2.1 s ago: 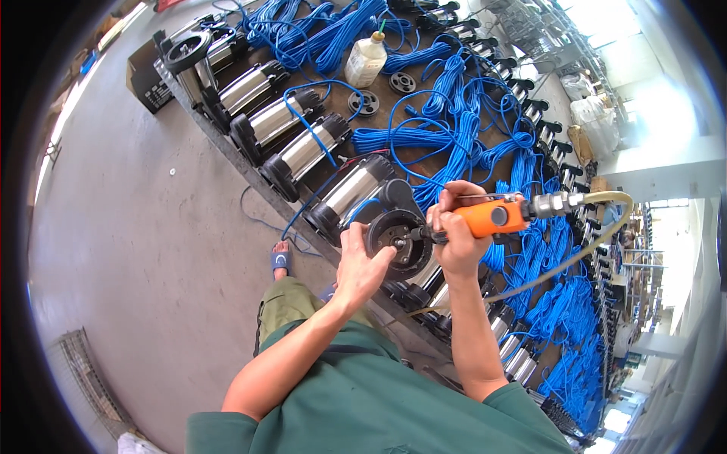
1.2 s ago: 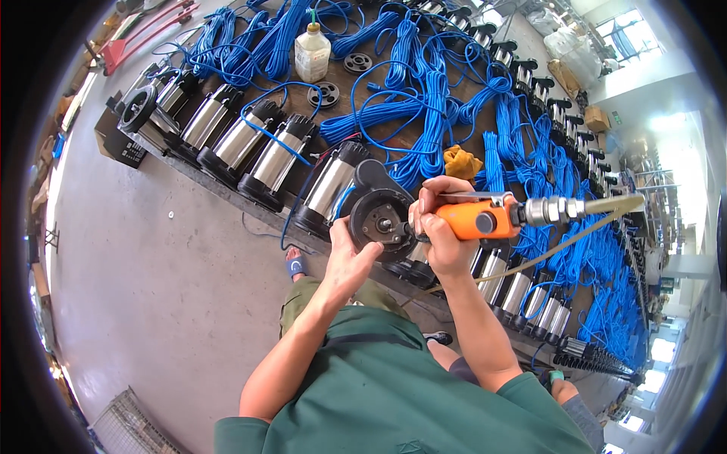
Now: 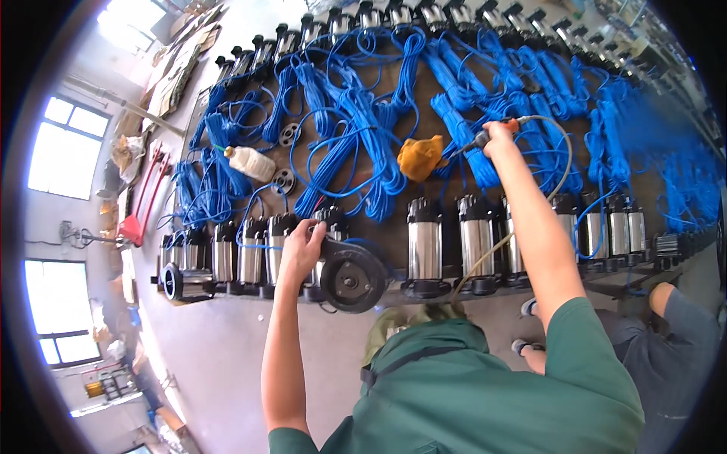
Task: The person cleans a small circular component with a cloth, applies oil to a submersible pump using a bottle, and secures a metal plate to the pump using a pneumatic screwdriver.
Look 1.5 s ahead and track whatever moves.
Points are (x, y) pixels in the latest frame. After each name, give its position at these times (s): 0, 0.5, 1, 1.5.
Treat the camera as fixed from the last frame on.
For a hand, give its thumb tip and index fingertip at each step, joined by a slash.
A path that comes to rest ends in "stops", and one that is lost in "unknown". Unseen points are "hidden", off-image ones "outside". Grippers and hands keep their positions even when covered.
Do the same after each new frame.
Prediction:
orange pneumatic screwdriver: (502, 129) (480, 125) stops
steel and black submersible pump: (350, 274) (365, 308) (241, 351) (168, 337)
left hand: (314, 239)/(312, 236) (340, 278)/(344, 264) (192, 381)/(178, 362) (91, 332)/(83, 317)
right hand: (464, 125)/(475, 125) (371, 228)/(371, 221) (361, 215)/(366, 203) (345, 236)/(350, 254)

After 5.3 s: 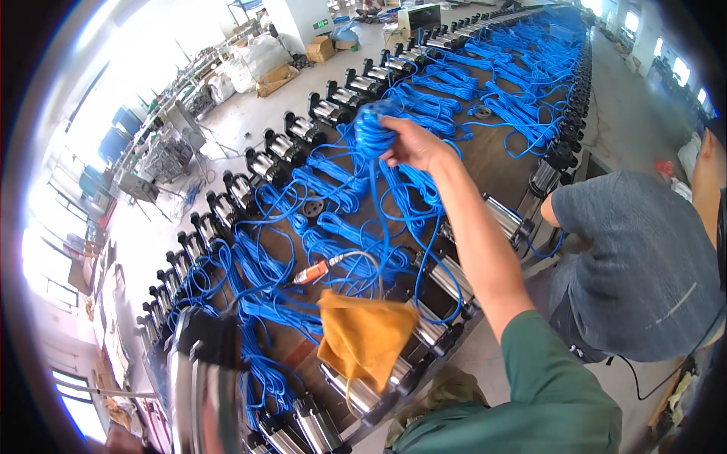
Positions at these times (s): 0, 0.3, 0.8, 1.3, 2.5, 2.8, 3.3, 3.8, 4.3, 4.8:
steel and black submersible pump: hidden (321, 216) (420, 167) (416, 186) stops
bundle of blue cable: (373, 134) (445, 159) (445, 159) (445, 159) hidden hidden hidden hidden hidden hidden
yellow cloth: (363, 337) (363, 337) (363, 337) (363, 337) (363, 337) (363, 337) (372, 321) outside outside outside
steel and black submersible pump: (352, 392) (352, 392) (373, 388) (304, 428) (303, 424) (301, 429) (307, 427) stops
right hand: (374, 119)/(377, 139) (414, 198)/(426, 198) (396, 362)/(399, 353) (387, 370)/(384, 362) (267, 368)/(277, 341) (273, 388)/(272, 367) (377, 326)/(382, 313) outside outside outside

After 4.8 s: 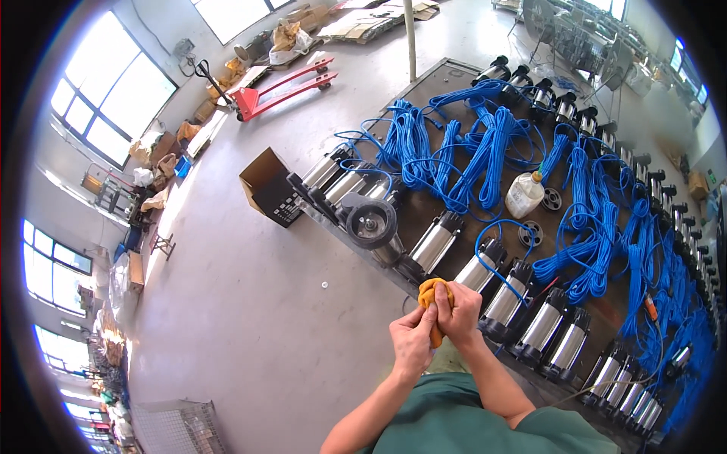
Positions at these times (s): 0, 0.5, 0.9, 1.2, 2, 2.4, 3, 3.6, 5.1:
yellow cloth: (434, 302) (500, 255) (437, 284) (401, 269) (392, 273) (386, 265) (362, 261) (381, 349) outside
small circular metal component: hidden (361, 218) (339, 202) (325, 191) (276, 155) hidden hidden hidden hidden
left hand: (431, 303)/(440, 305) (360, 225)/(361, 217) (370, 233)/(365, 231) (367, 228)/(366, 225) (291, 150)/(292, 149) (361, 129)/(360, 129) (374, 247)/(384, 248) (384, 333)/(410, 320) outside
right hand: (438, 284)/(438, 289) (527, 234)/(513, 232) (473, 269)/(459, 266) (429, 255)/(420, 254) (418, 256)/(414, 253) (412, 244)/(417, 239) (369, 256)/(388, 242) (398, 344)/(412, 350) outside

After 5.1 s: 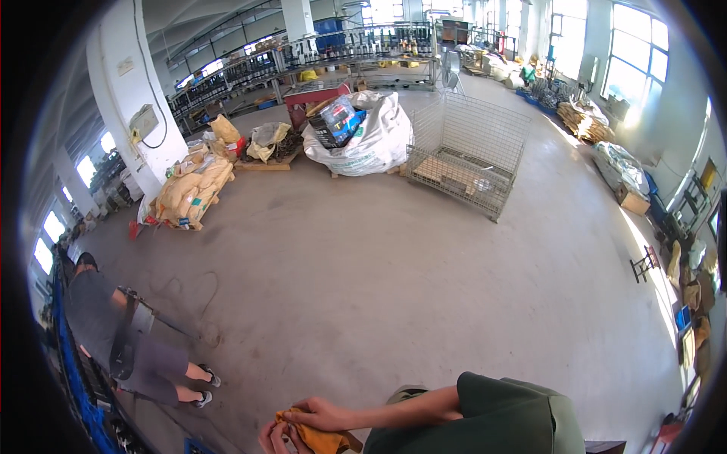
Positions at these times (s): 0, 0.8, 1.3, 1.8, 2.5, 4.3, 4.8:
yellow cloth: (316, 436) (332, 435) outside outside outside hidden hidden
left hand: (291, 428)/(281, 421) outside outside outside outside outside outside
right hand: (286, 415)/(288, 419) (290, 449)/outside outside outside outside unknown

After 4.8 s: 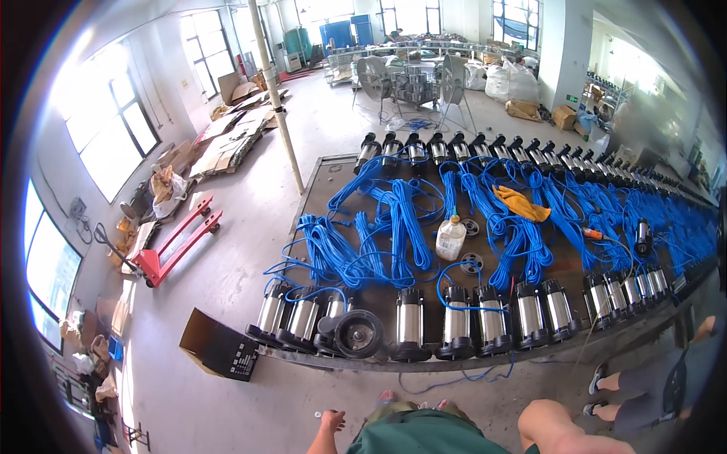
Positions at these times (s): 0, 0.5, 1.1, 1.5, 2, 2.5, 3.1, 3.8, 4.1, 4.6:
small circular metal component: (335, 413) (340, 407) (332, 390) (325, 374) (314, 345) hidden hidden hidden hidden hidden
left hand: (345, 412)/(343, 415) (348, 406)/(347, 408) (348, 407)/(348, 409) (354, 359)/(356, 364) (325, 338)/(323, 337) (344, 308)/(344, 314) (345, 308)/(343, 314) (341, 308)/(341, 314) (345, 307)/(344, 313) (347, 307)/(344, 313)

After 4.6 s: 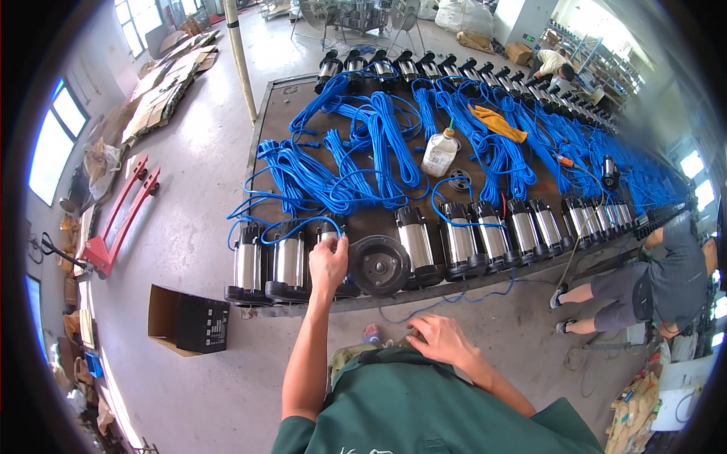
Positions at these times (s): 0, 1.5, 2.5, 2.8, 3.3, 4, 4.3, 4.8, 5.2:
orange pneumatic screwdriver: (566, 161) (566, 161) (566, 161) (566, 161) (566, 161) (566, 161) (566, 161) (566, 161) (549, 167)
left hand: (344, 238)/(339, 246) (395, 312)/(394, 313) (564, 399)/(569, 383) (564, 416)/(557, 424) (563, 393)/(557, 393) (459, 363)/(448, 357) (385, 373)/(378, 379) (379, 380)/(375, 387) (416, 427)/(413, 435)
right hand: (409, 338)/(413, 327) (488, 404)/(487, 408) (563, 400)/(562, 382) (554, 421)/(568, 414) outside (551, 402)/(549, 402) (520, 377)/(519, 378) (575, 178)/(574, 181) (546, 158)/(540, 160)

